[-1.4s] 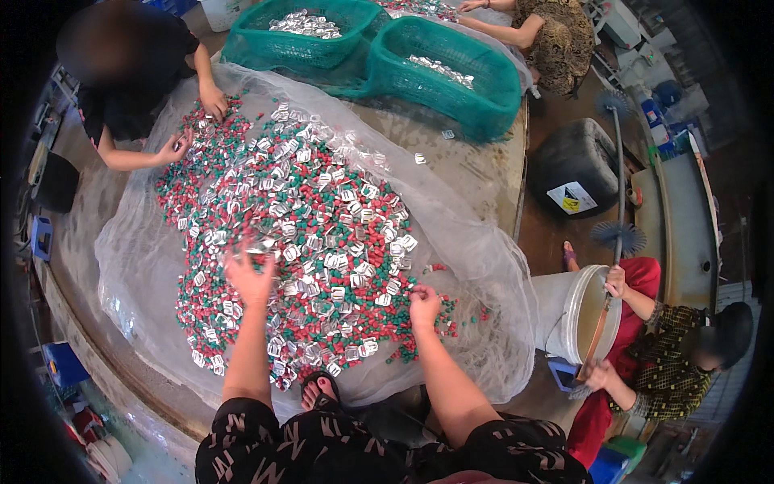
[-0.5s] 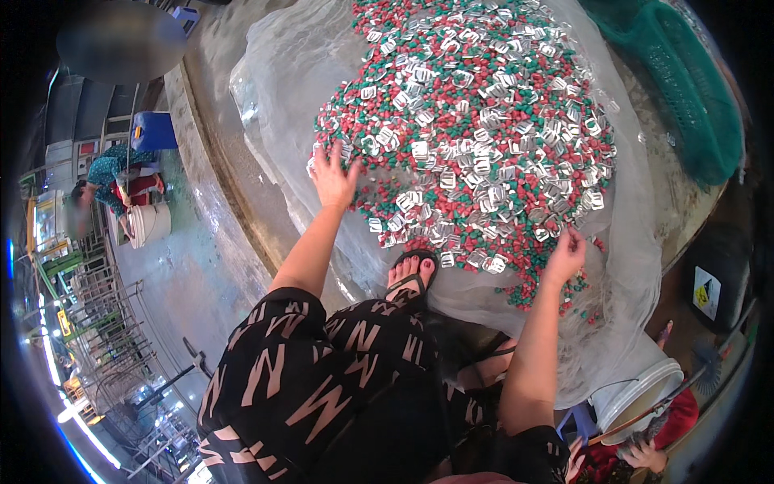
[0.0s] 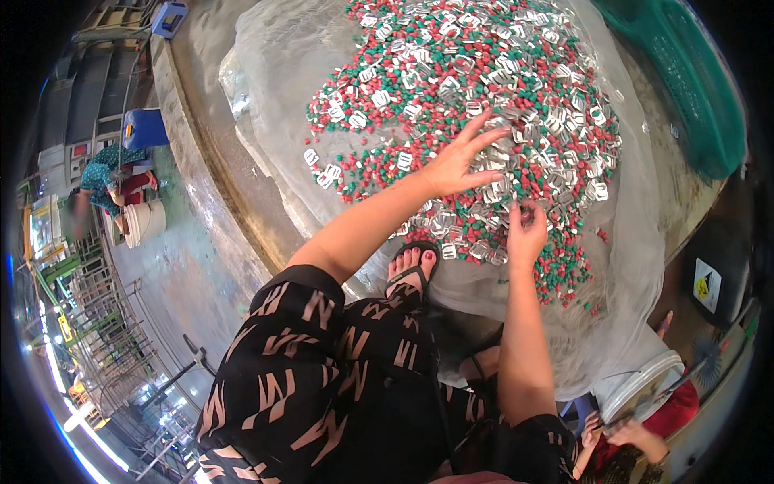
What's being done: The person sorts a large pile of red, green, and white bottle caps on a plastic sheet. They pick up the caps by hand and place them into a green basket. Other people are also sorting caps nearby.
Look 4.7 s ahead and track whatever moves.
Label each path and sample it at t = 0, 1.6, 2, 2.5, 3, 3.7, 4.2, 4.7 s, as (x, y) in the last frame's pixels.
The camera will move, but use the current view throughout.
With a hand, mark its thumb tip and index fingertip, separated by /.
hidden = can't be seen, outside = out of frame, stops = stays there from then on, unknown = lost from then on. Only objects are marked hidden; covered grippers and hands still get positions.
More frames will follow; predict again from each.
handful of silver metal buckles: hidden (412, 155) (422, 136) (426, 157) (458, 183) (458, 175) (475, 202) (504, 186)
handful of silver metal buckles: hidden (484, 185) (484, 193) (518, 208) (524, 197) (534, 216) (509, 220) (504, 186)
left hand: (494, 176)/(499, 128) (422, 161)/(417, 154) (433, 142)/(430, 136) (439, 172)/(426, 162) (461, 195)/(460, 184) (468, 188)/(468, 181) (474, 211)/(473, 198) (499, 168)/(513, 172)
right hand: (515, 205)/(525, 205) (476, 183)/(486, 180) (474, 197)/(488, 187) (516, 194)/(519, 188) (511, 197)/(513, 195) (537, 197)/(539, 199) (501, 220)/(507, 213) (504, 188)/(519, 172)

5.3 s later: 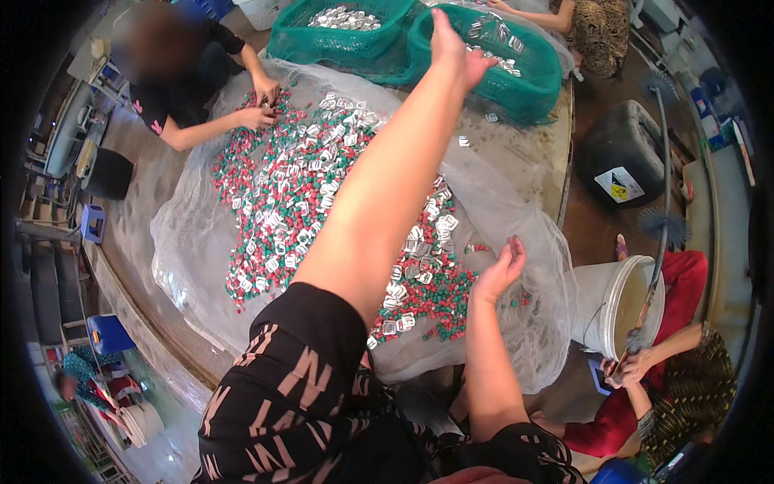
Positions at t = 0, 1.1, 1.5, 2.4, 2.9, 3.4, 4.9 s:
handful of silver metal buckles: hidden hidden hidden (321, 330) (325, 337) (326, 327) (303, 326)
handful of silver metal buckles: hidden hidden hidden hidden (371, 313) (367, 321) (383, 299)
left hand: (434, 12)/(452, 30) (346, 285)/(354, 285) (293, 320)/(280, 321) (328, 337)/(322, 328) (328, 342)/(328, 333) (328, 330)/(332, 315) (315, 328)/(306, 316)
right hand: (508, 248)/(513, 237) (435, 246)/(436, 241) (404, 290)/(410, 292) (377, 319)/(376, 310) (366, 317)/(368, 314) (367, 324)/(365, 322) (372, 289)/(379, 293)

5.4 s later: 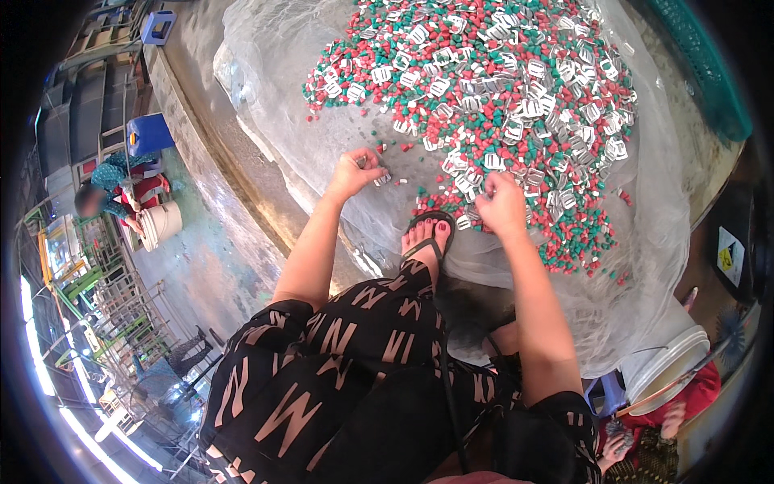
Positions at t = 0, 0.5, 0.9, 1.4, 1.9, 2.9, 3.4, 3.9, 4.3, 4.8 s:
handful of silver metal buckles: (365, 166) (372, 175) (417, 153) (424, 150) (420, 166) (632, 196) (680, 81) hidden hidden hidden
handful of silver metal buckles: (489, 191) (479, 189) (478, 183) (514, 178) (486, 184) (632, 196) (680, 81) hidden hidden hidden
left hand: (382, 172)/(374, 165) (381, 184)/(375, 175) (436, 163)/(427, 154) (432, 160)/(430, 148) (430, 174)/(431, 158) (624, 164)/(640, 178) (674, 42)/(688, 64) (456, 64)/(437, 65) (493, 150)/(491, 152) (414, 219)/(399, 209)
right hand: (482, 197)/(486, 189) (470, 197)/(475, 188) (468, 186)/(476, 173) (500, 178)/(505, 173) (477, 187)/(476, 172) (632, 200)/(658, 193) (659, 236)/(666, 232) (629, 208)/(638, 202) (527, 221)/(532, 210) (532, 213)/(537, 204)

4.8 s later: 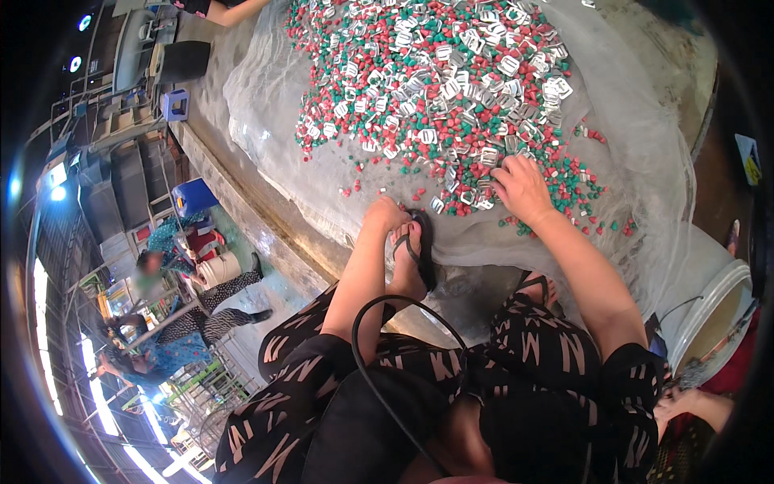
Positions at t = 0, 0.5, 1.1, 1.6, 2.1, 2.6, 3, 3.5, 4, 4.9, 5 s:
handful of silver metal buckles: hidden hidden hidden hidden hidden (607, 122) (638, 115) (611, 97) (609, 125) (611, 157) (611, 158)
handful of silver metal buckles: hidden hidden hidden hidden hidden hidden (564, 59) (562, 53) (580, 97) (569, 85) (562, 82)
left hand: (404, 221)/(392, 215) (411, 217)/(407, 222) (407, 198)/(392, 190) (512, 139)/(483, 103) (539, 111)/(523, 63) (550, 113)/(559, 98) (568, 67)/(575, 60) (575, 66)/(569, 59) (584, 106)/(583, 96) (574, 86)/(569, 85) (569, 79)/(565, 75)
right hand: (497, 185)/(497, 175) (483, 196)/(484, 184) (552, 137)/(554, 132) (648, 90)/(663, 79) (610, 118)/(621, 102) (604, 125)/(609, 119) (638, 101)/(637, 98) (607, 99)/(611, 92) (601, 125)/(605, 121) (603, 163)/(611, 153) (603, 160)/(613, 158)

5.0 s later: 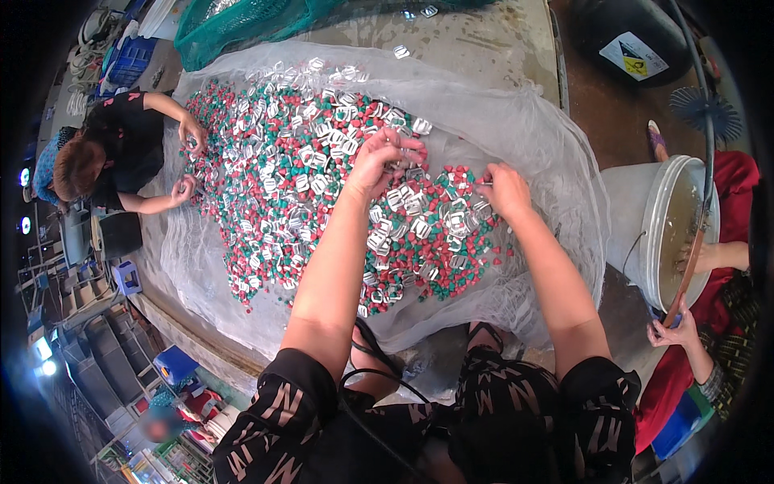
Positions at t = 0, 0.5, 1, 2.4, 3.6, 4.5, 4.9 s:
handful of silver metal buckles: (489, 180) (510, 150) (499, 183) (434, 215) hidden hidden hidden
handful of silver metal buckles: (399, 155) (413, 132) (406, 197) (434, 215) hidden hidden hidden
left hand: (403, 148)/(399, 147) (424, 133)/(417, 123) (419, 201)/(412, 191) (414, 198)/(427, 183) (430, 266)/(440, 231) (455, 196)/(457, 178) (443, 201)/(445, 194)
right hand: (481, 188)/(490, 180) (497, 155)/(496, 155) (496, 180)/(499, 178) (416, 224)/(426, 203) (468, 223)/(470, 197) (471, 199)/(482, 181) (480, 196)/(488, 188)

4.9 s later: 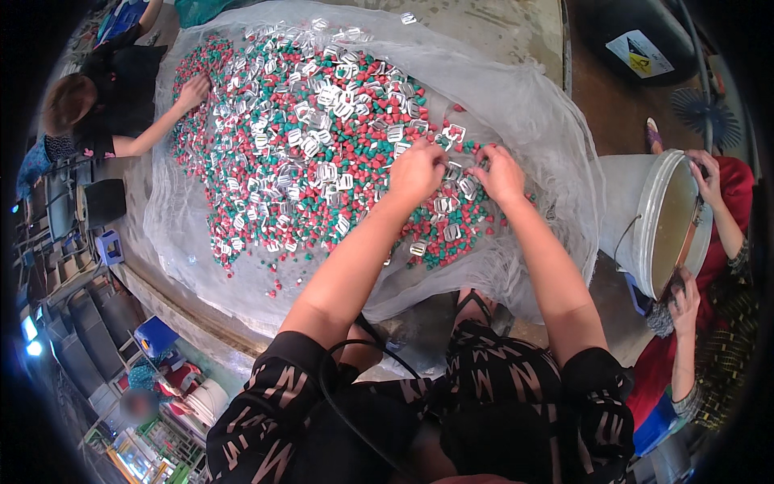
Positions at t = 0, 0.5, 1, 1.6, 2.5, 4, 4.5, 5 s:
handful of silver metal buckles: (438, 162) (392, 139) (360, 208) (375, 176) (418, 148) (391, 164) (378, 197) (426, 199)
handful of silver metal buckles: (483, 163) (481, 140) (480, 135) (492, 127) (482, 143) (489, 149) (458, 159) (464, 187)
left hand: (438, 168)/(440, 161) (403, 146)/(394, 133) (365, 194)/(361, 199) (380, 174)/(385, 157) (426, 159)/(423, 145) (402, 164)/(399, 163) (397, 194)/(387, 190) (438, 205)/(429, 189)
right hand: (475, 168)/(484, 160) (471, 117)/(469, 117) (470, 142)/(478, 131) (481, 127)/(491, 120) (473, 127)/(472, 119) (481, 157)/(482, 150) (450, 165)/(458, 152) (451, 190)/(464, 179)

